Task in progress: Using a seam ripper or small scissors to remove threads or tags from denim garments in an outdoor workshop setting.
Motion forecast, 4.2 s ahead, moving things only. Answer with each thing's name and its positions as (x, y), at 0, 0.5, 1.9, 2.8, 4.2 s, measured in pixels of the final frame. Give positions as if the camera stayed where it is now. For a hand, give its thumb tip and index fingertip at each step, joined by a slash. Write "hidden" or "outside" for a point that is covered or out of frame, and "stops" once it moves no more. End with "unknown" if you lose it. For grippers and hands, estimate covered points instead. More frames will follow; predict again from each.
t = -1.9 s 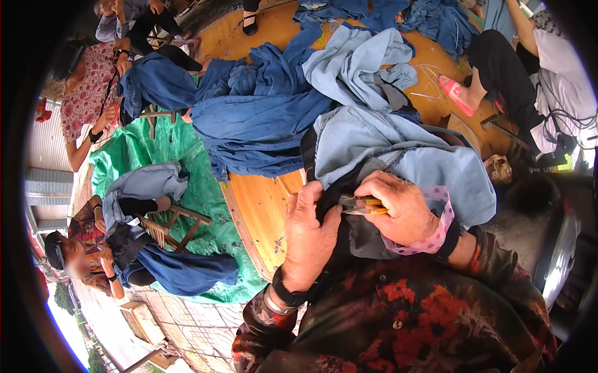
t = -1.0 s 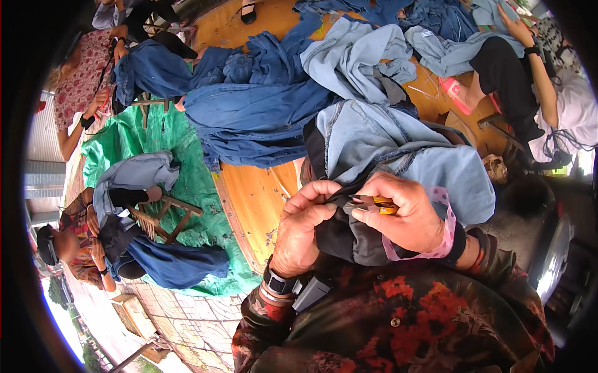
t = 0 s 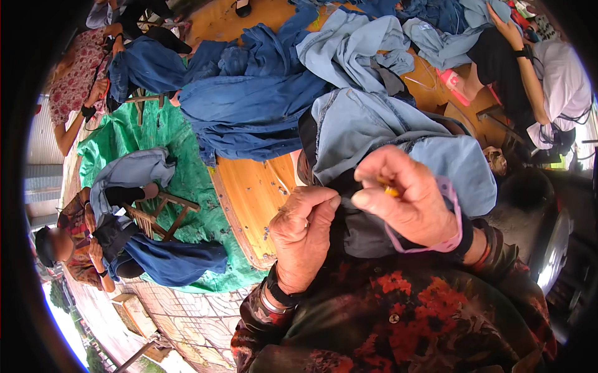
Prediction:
yellow-handled thread snips: (387, 188) (366, 207) (356, 208) (452, 156) (388, 213)
left hand: (335, 203)/(334, 197) (328, 202)/(328, 199) (321, 206)/(320, 204) (222, 244)/(221, 248) (354, 217)/(348, 199)
right hand: (359, 196)/(365, 180) (371, 215)/(377, 193) (364, 218)/(366, 202) (454, 164)/(450, 152) (389, 223)/(392, 204)

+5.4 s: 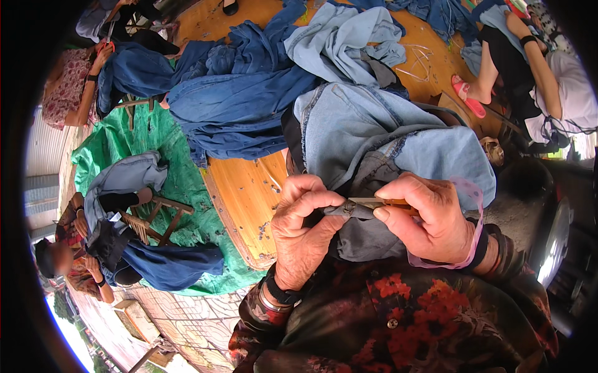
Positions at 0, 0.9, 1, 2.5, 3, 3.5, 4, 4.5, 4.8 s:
yellow-handled thread snips: (383, 204) (380, 212) (381, 212) (379, 215) (364, 215) (382, 213) (379, 215) stops
right hand: (384, 215)/(384, 198) (386, 219)/(392, 205) (386, 221)/(393, 207) (384, 217)/(386, 198) (373, 221)/(373, 203) (384, 220)/(390, 202) (386, 221)/(390, 204) (387, 218)/(393, 202) (383, 221)/(387, 207)

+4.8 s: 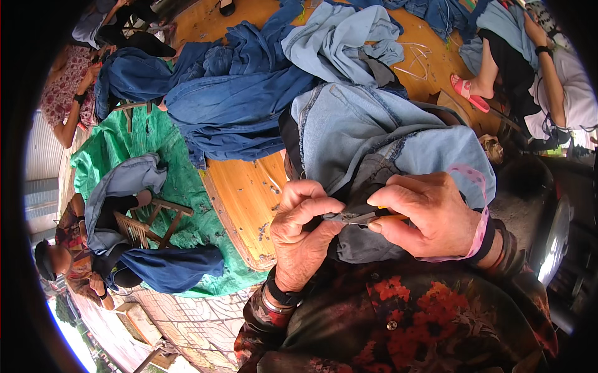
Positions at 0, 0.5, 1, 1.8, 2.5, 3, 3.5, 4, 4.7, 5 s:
yellow-handled thread snips: (376, 215) (368, 215) (381, 212) (424, 150) (429, 150) (429, 155) (424, 163) (417, 162) (416, 167) (406, 170)
light blue jeans with black waistband: (381, 155) (382, 155) (382, 156) (393, 162) (402, 158) (403, 155) (403, 146) stops
left hand: (346, 220)/(341, 206) (345, 221)/(341, 205) (345, 220)/(339, 206) (326, 217)/(320, 204) (390, 182)/(391, 174) (377, 161)/(377, 161) (379, 160)/(378, 159) (379, 161)/(375, 162) (375, 159)/(374, 159) (371, 159)/(371, 159)
right hand: (382, 222)/(387, 208) (375, 222)/(377, 207) (382, 224)/(384, 204) (413, 155)/(421, 150) (414, 158)/(427, 156) (413, 161)/(424, 159) (417, 177)/(432, 155) (410, 177)/(429, 161) (411, 177)/(428, 168) (404, 182)/(418, 169)

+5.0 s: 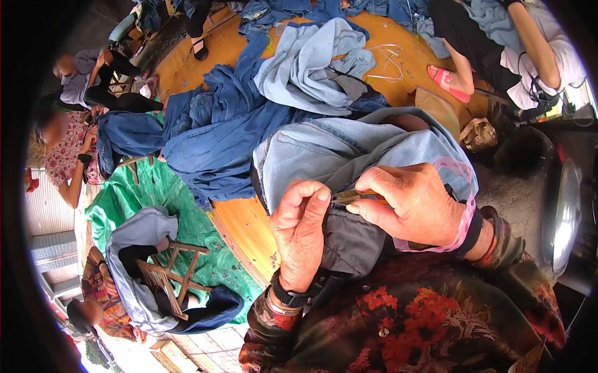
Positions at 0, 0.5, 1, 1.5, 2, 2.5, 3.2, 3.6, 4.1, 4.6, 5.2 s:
yellow-handled thread snips: (361, 196) (359, 194) (357, 198) (387, 199) (372, 249) (353, 286) (349, 208) (359, 203) (352, 198) (341, 198) (361, 202)
light blue jeans with black waistband: (352, 173) (351, 172) (354, 174) (360, 178) (360, 178) (362, 183) (355, 176) stops
left hand: (325, 192)/(326, 192) (330, 192)/(326, 194) (325, 194)/(322, 197) (293, 200)/(294, 196) (307, 218)/(311, 210) (335, 225)/(328, 215) (328, 222)/(331, 212) (329, 222)/(331, 212) (329, 219)/(331, 202) (336, 215)/(335, 208) (326, 206)/(322, 204)
right hand: (361, 206)/(372, 192) (356, 205)/(371, 192) (355, 211)/(367, 193) (367, 214)/(379, 198) (370, 256)/(369, 240) (357, 285)/(351, 279) (342, 213)/(350, 206) (344, 211)/(345, 202) (340, 210)/(343, 198) (334, 209)/(339, 195) (361, 216)/(366, 193)

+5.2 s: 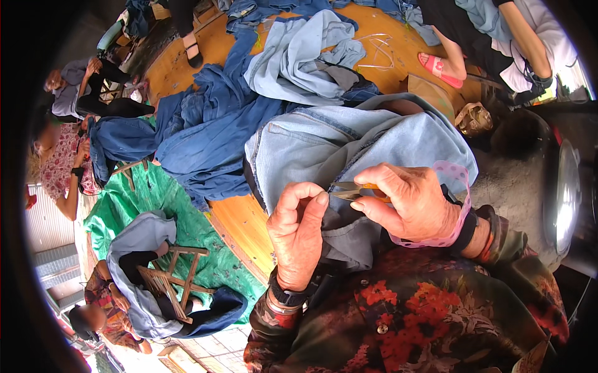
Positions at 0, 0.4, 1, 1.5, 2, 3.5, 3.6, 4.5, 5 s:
yellow-handled thread snips: (361, 191) (351, 193) (347, 200) (346, 200) (341, 196) (389, 140) (366, 144) (468, 77) (442, 170)
light blue jeans with black waistband: (353, 159) (355, 164) (354, 165) (353, 167) (354, 165) (340, 183) (340, 177) (356, 148) (348, 163)
left hand: (324, 197)/(321, 195) (324, 203)/(320, 201) (318, 202)/(317, 198) (317, 202)/(315, 197) (316, 200)/(311, 198) (252, 220)/(248, 219) (233, 219)/(228, 218) (188, 170)/(205, 144) (199, 193)/(212, 168)
right hand: (362, 206)/(365, 181) (354, 204)/(359, 186) (351, 213)/(359, 197) (350, 213)/(357, 196) (346, 208)/(350, 191) (380, 153)/(368, 126) (369, 148)/(362, 130) (450, 73)/(448, 77) (424, 184)/(427, 180)

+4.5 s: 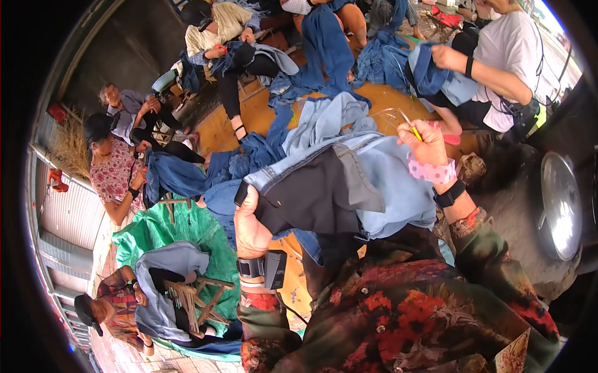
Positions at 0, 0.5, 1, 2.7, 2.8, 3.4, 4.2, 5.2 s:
yellow-handled thread snips: (414, 131) (402, 195) (370, 157) (421, 77) (421, 78) (449, 90) (451, 203) (352, 252)
light blue jeans with black waistband: (346, 186) (342, 196) (339, 213) (352, 136) (353, 136) (381, 118) (350, 216) (340, 218)
left hand: (250, 187)/(260, 178) (251, 206)/(260, 197) (259, 252)/(257, 230) (244, 104)/(252, 103) (250, 103)/(256, 101) (293, 93)/(294, 80) (309, 272)/(302, 250) (276, 321)/(265, 316)
right hand: (401, 132)/(401, 135) (389, 205)/(393, 204) (368, 167)/(363, 160) (414, 89)/(414, 81) (414, 88)/(415, 81) (441, 96)/(442, 89) (446, 215)/(446, 209) (351, 259)/(346, 254)

